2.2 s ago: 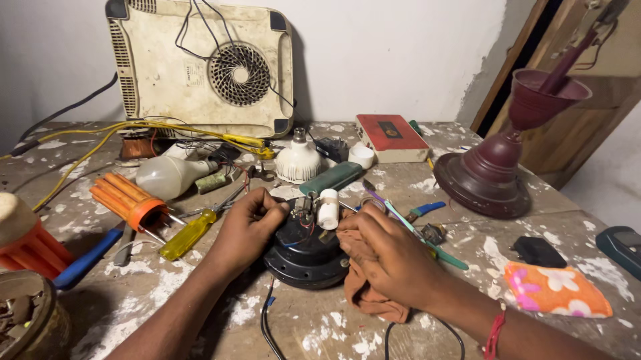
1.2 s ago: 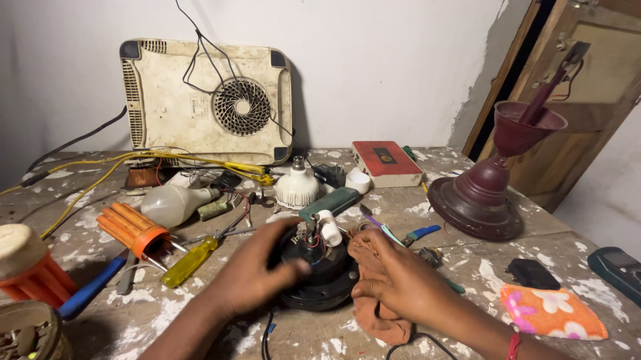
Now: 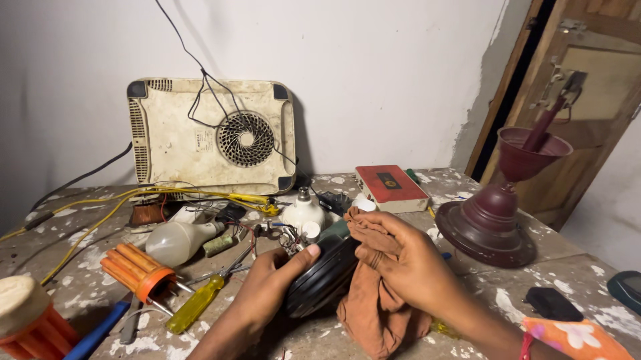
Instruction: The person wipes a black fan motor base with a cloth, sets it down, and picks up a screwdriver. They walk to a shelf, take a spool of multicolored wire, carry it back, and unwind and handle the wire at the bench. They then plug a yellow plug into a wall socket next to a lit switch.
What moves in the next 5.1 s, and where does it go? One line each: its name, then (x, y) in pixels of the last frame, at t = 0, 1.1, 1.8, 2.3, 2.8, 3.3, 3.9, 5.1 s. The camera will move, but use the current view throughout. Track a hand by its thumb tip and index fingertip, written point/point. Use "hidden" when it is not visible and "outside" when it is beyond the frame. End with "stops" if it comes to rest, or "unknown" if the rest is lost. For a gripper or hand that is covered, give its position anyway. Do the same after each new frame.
black fan motor base: (320, 275) (296, 254) (281, 251) (278, 244) (283, 246) (284, 245) (286, 252) (296, 245)
orange-brown cloth: (379, 305) (342, 285) (311, 254) (302, 237) (322, 282) (300, 254) (332, 281) (339, 304)
left hand: (310, 251)/(311, 267) (290, 254)/(277, 236) (273, 240)/(268, 225) (249, 235)/(252, 220) (249, 235)/(256, 222) (252, 236)/(257, 222) (261, 241)/(264, 223) (298, 250)/(289, 213)
right hand: (357, 253)/(353, 221) (316, 235)/(326, 197) (302, 261)/(286, 227) (300, 271)/(282, 243) (325, 234)/(330, 216) (303, 278)/(297, 249) (322, 232)/(315, 203) (316, 236)/(310, 213)

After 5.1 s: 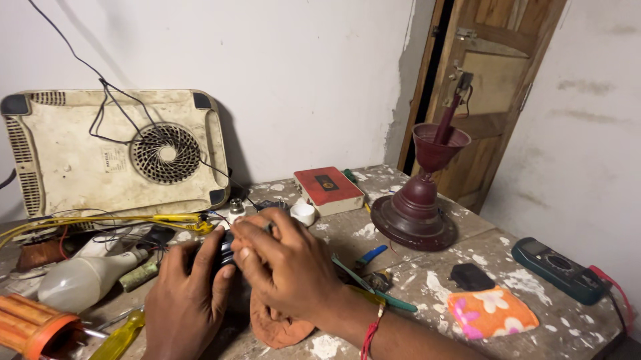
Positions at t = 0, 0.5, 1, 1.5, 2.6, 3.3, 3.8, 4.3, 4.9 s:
black fan motor base: (228, 262) (239, 269) (240, 267) (230, 270) (187, 287) (180, 287) (152, 266) (192, 279) (210, 282)
orange-brown cloth: (275, 318) (291, 308) (289, 319) (290, 318) (219, 327) (234, 337) (231, 337) (247, 341) (257, 334)
left hand: (231, 267)/(218, 229) (218, 261)/(204, 227) (220, 260)/(204, 228) (211, 265)/(186, 234) (145, 253)/(160, 241) (128, 258)/(136, 251) (152, 249)/(131, 248) (151, 242)/(124, 253) (146, 251)/(162, 262)
right hand: (245, 250)/(237, 226) (285, 238)/(283, 246) (280, 253)/(284, 231) (277, 275)/(284, 268) (211, 317)/(212, 275) (216, 324)/(221, 291) (166, 264)/(168, 246) (227, 311)/(238, 266) (247, 304)/(246, 263)

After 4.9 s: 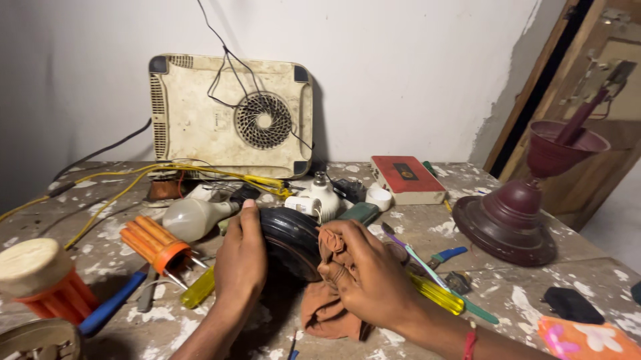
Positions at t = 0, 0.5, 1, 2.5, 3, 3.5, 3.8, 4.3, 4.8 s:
black fan motor base: (290, 243) (304, 240) (294, 223) (286, 236) (283, 231) (275, 228) (275, 225) (276, 225) (289, 235)
orange-brown cloth: (330, 300) (351, 295) (338, 303) (341, 283) (318, 280) (304, 278) (329, 287) (429, 243) (408, 269)
left hand: (245, 203)/(251, 216) (277, 213)/(280, 199) (264, 202)/(259, 196) (260, 210)/(254, 204) (241, 206)/(240, 203) (237, 206)/(232, 207) (274, 226)/(231, 205) (279, 228)/(232, 204) (294, 246)/(257, 209)
right hand: (324, 270)/(328, 233) (334, 241)/(325, 209) (316, 267)/(303, 250) (315, 217)/(282, 195) (315, 256)/(323, 225) (311, 267)/(313, 246) (320, 267)/(316, 247) (413, 179)/(418, 177) (340, 211)/(346, 236)

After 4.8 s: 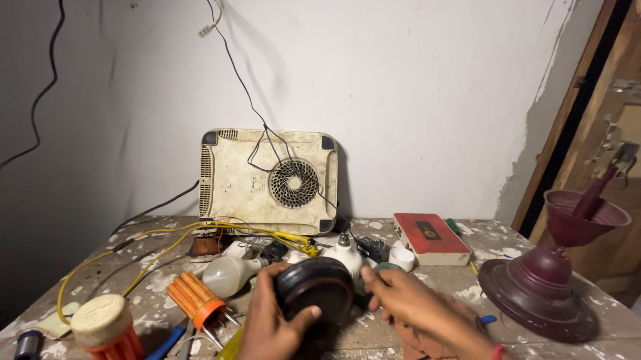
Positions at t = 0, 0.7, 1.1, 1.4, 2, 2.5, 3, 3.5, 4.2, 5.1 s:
black fan motor base: (314, 295) (357, 313) (386, 264) (402, 247) (432, 229) (428, 232) (428, 232) (430, 233) (434, 230) (434, 230)
orange-brown cloth: (436, 335) (422, 327) (422, 327) (422, 327) (422, 327) (422, 327) (422, 327) (422, 327) (405, 327) (437, 294)
flat green rectangular case: (384, 272) (384, 272) hidden hidden hidden hidden hidden hidden (382, 279) (376, 284)
left hand: (319, 307)/(286, 268) (350, 329)/(335, 305) (369, 281)/(359, 244) (388, 266)/(366, 225) (400, 235)/(402, 222) (397, 242)/(398, 234) (401, 245)/(398, 234) (404, 246)/(400, 235) (377, 272)/(377, 259) (349, 276)/(343, 271)
right hand: (363, 272)/(369, 296) (377, 281)/(361, 280) (416, 262)/(401, 266) (432, 256)/(424, 257) (454, 237)/(446, 232) (451, 238)/(447, 229) (454, 234)/(461, 231) (443, 242)/(447, 248) (441, 347)/(431, 318) (442, 290)/(451, 271)

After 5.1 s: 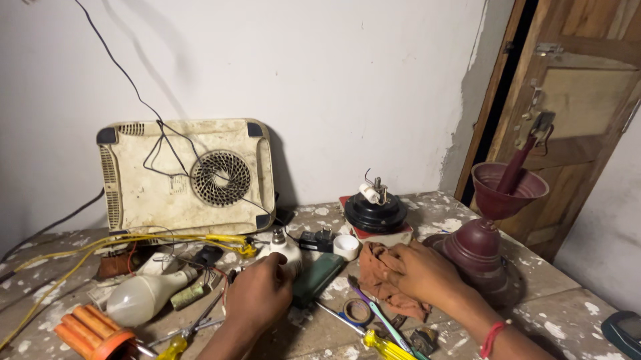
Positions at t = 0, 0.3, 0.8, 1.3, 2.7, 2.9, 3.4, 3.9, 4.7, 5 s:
orange-brown cloth: (384, 275) (371, 273) (373, 274) (380, 269) (396, 250) stops
flat green rectangular case: (317, 278) (320, 276) (319, 274) (314, 266) (361, 254) (347, 250) (336, 241) (321, 228) (312, 257) (312, 254)
left hand: (288, 275)/(282, 269) (298, 279)/(292, 275) (306, 278)/(299, 272) (304, 280)/(299, 262) (354, 283)/(340, 251) (340, 273)/(334, 251) (344, 257)/(334, 243) (323, 226)/(331, 237) (320, 257)/(324, 267) (317, 256)/(323, 270)
right hand: (385, 274)/(394, 253) (372, 277)/(377, 256) (380, 285)/(382, 261) (399, 268)/(398, 246) (363, 258)/(361, 252) (347, 259)/(343, 255) (344, 246)/(340, 242) (333, 229)/(325, 232) (327, 270)/(325, 266) (322, 270)/(321, 264)

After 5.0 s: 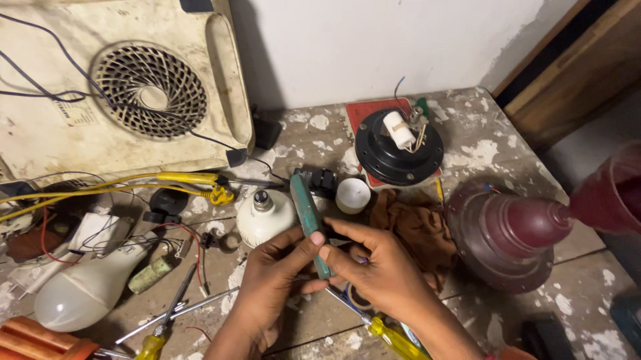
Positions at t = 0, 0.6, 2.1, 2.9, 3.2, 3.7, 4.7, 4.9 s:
flat green rectangular case: (309, 222) (323, 251) (301, 254) (318, 249) (322, 244) (325, 234) stops
yellow-handled screwdriver: (393, 338) (393, 338) (377, 332) (409, 300) (419, 319) (445, 328) outside hidden
left hand: (318, 234)/(323, 233) (331, 269)/(335, 259) (323, 279)/(302, 261) (299, 259)/(291, 257) (310, 259)/(290, 253) (361, 250)/(362, 254) (233, 297)/(256, 249) outside/(198, 351)
right hand: (324, 253)/(320, 225) (341, 281)/(336, 249) (370, 346)/(364, 306) (407, 292)/(395, 280) (408, 294)/(392, 280) (423, 287)/(393, 289) (400, 316)/outside (342, 357)/outside

